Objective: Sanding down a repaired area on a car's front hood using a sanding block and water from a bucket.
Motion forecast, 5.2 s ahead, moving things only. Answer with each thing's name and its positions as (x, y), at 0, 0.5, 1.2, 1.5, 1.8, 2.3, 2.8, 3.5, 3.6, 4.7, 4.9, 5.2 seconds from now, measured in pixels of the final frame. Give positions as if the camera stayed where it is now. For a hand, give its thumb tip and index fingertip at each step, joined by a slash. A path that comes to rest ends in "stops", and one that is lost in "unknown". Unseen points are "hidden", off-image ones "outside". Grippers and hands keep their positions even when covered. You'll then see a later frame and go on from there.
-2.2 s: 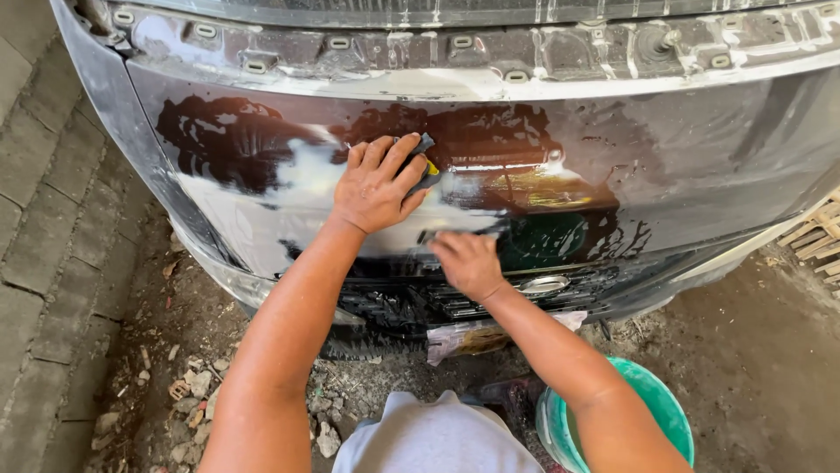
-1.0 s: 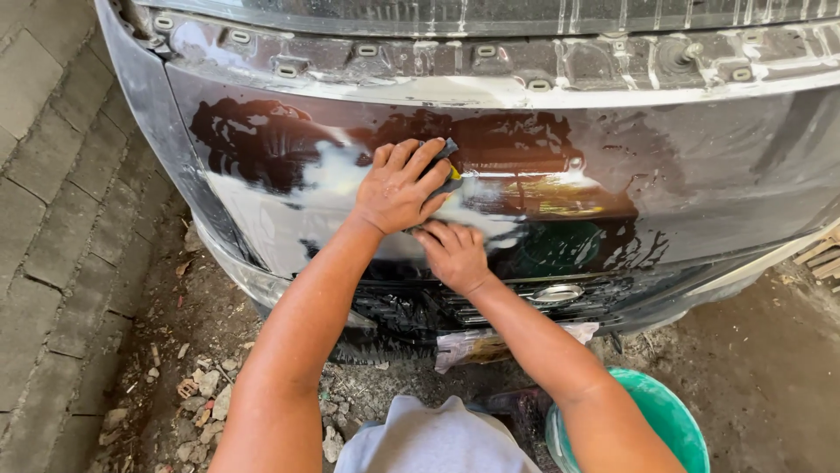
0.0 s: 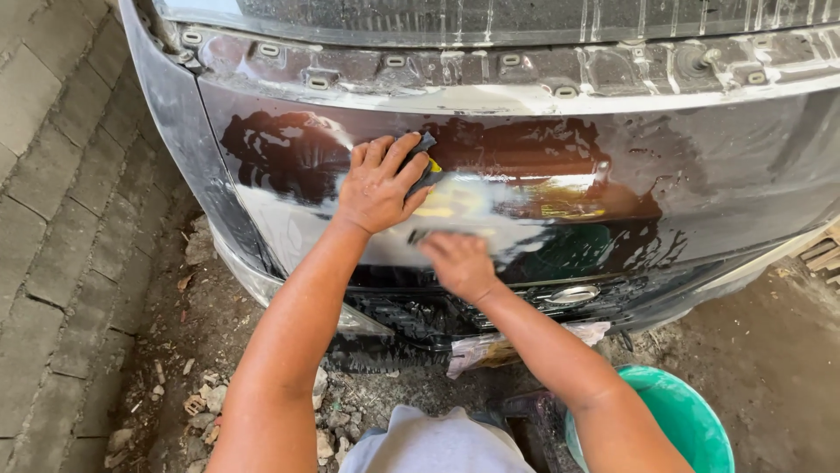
yellow and grey sponge: (423, 163) (421, 164) (518, 189) (427, 157) (472, 179) (439, 172) stops
small dark sanding block: (430, 239) (416, 255) (459, 250) (448, 233) (437, 254) (450, 231) (426, 262) (428, 271) (431, 266) (455, 238) (442, 276) (425, 276)
left hand: (427, 191)/(422, 161) (423, 192)/(421, 161) (509, 197)/(514, 188) (433, 178)/(427, 154) (467, 192)/(464, 186) (438, 193)/(440, 163) stops
right hand: (433, 261)/(421, 251) (424, 275)/(407, 263) (446, 272)/(433, 259) (450, 259)/(434, 246) (445, 272)/(427, 260) (452, 254)/(436, 245) (438, 274)/(423, 262) (441, 280)/(425, 270) (443, 280)/(426, 270) (459, 262)/(443, 252) (455, 285)/(435, 274) (439, 284)/(423, 274)

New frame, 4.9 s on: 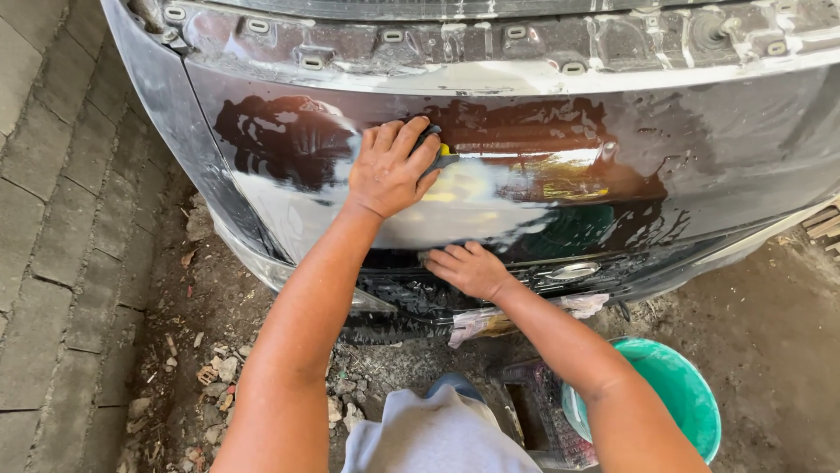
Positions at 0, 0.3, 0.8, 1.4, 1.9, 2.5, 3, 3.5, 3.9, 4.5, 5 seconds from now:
yellow and grey sponge: (434, 148) (435, 149) (434, 147) (431, 145) (430, 146) (432, 145) (431, 144) (471, 150) (486, 153) stops
small dark sanding block: (436, 258) (419, 258) (459, 221) (461, 240) (443, 234) (489, 221) (500, 247) (539, 216) (531, 226) (547, 220) (496, 259)
left hand: (433, 171)/(435, 138) (433, 171)/(436, 138) (434, 171)/(435, 139) (430, 169)/(431, 137) (430, 169)/(430, 136) (431, 168)/(433, 135) (431, 169)/(433, 134) (470, 175)/(472, 143) (483, 175)/(489, 142) stops
right hand: (449, 267)/(429, 255) (433, 266)/(416, 256) (466, 244)/(449, 233) (469, 250)/(452, 242) (451, 251)/(436, 239) (481, 239)/(471, 233) (507, 251)/(491, 244) (528, 235)/(521, 225) (529, 240)/(519, 229) (538, 240)/(523, 229) (506, 261)/(493, 250)

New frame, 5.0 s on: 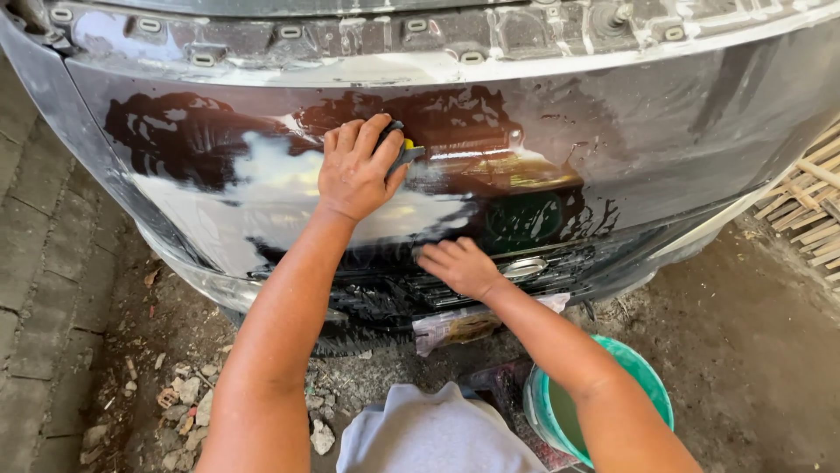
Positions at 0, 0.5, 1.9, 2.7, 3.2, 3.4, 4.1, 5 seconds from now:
small dark sanding block: (430, 254) (440, 214) (401, 220) (481, 214) (494, 216) (405, 221) (439, 218) (426, 228)
right hand: (440, 254)/(427, 245) (440, 236)/(423, 226) (418, 234)/(396, 223) (490, 227)/(472, 218) (503, 228)/(487, 220) (430, 233)/(409, 224) (453, 233)/(432, 223) (440, 245)/(418, 234)

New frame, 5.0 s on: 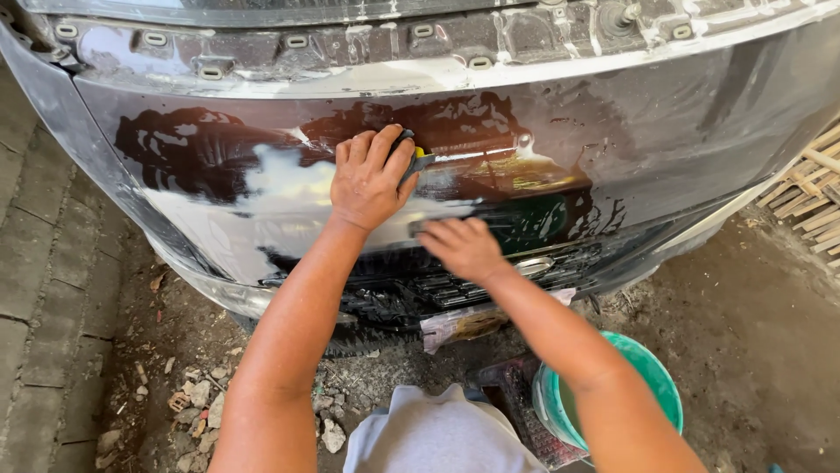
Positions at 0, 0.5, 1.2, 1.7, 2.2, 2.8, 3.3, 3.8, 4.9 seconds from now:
yellow and grey sponge: (411, 152) (412, 151) (412, 159) (421, 171) stops
small dark sanding block: (430, 230) (438, 233) (392, 246) (402, 241) (440, 235) (422, 247) (437, 246) (459, 239) (427, 228)
left hand: (411, 176)/(410, 141) (414, 175)/(411, 140) (414, 182)/(414, 147) (421, 195)/(423, 162) (417, 191)/(418, 158) stops
right hand: (445, 247)/(423, 236) (449, 250)/(427, 240) (410, 264)/(388, 252) (416, 260)/(395, 247) (449, 250)/(430, 239) (431, 263)/(411, 251) (451, 262)/(426, 251) (468, 258)/(446, 246) (428, 243)/(412, 233)

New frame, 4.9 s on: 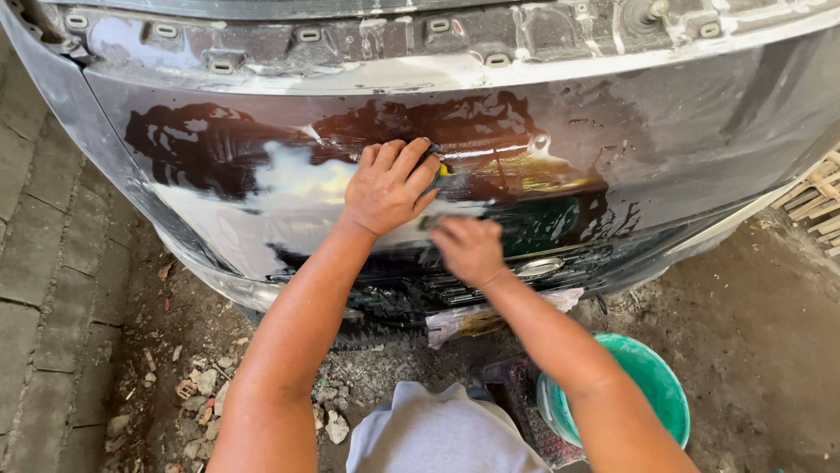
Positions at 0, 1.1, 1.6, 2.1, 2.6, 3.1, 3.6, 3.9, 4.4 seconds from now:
small dark sanding block: (441, 226) (393, 263) (411, 239) (411, 230) (430, 221) (434, 227) (436, 225) (476, 225) (396, 242)
right hand: (442, 241)/(426, 232) (408, 278)/(387, 267) (431, 253)/(412, 245) (428, 238)/(406, 232) (439, 232)/(420, 227) (444, 240)/(422, 233) (450, 237)/(429, 231) (480, 235)/(462, 229) (409, 260)/(385, 248)

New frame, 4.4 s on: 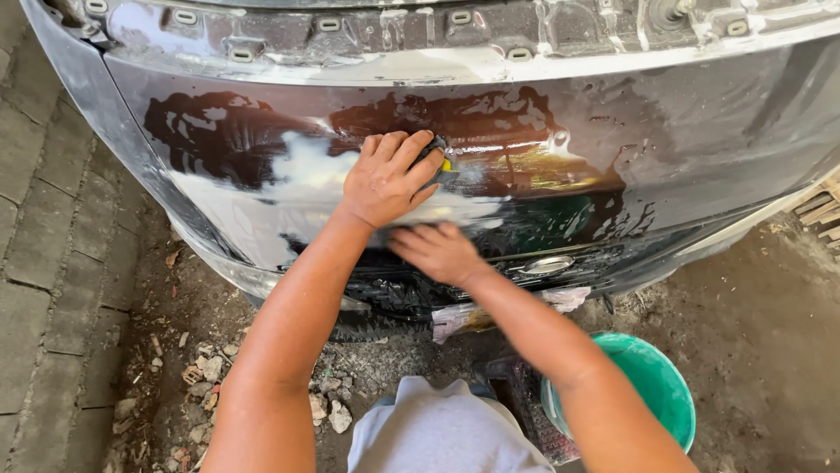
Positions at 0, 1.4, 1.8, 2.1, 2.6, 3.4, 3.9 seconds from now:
yellow and grey sponge: (437, 162) (435, 161) (434, 158) (437, 160) (434, 160) (431, 163) (489, 168)
small dark sanding block: (404, 236) (495, 217) (489, 216) (410, 229) (439, 214) (451, 221) (434, 238)
left hand: (432, 186)/(439, 153) (431, 186)/(436, 152) (430, 186)/(436, 153) (433, 184)/(438, 151) (431, 185)/(437, 150) (425, 188)/(435, 155) (484, 186)/(496, 164)
right hand: (417, 254)/(393, 242) (502, 231)/(484, 222) (495, 232)/(475, 226) (420, 245)/(400, 235) (447, 229)/(429, 221) (461, 236)/(441, 225) (443, 257)/(425, 245)

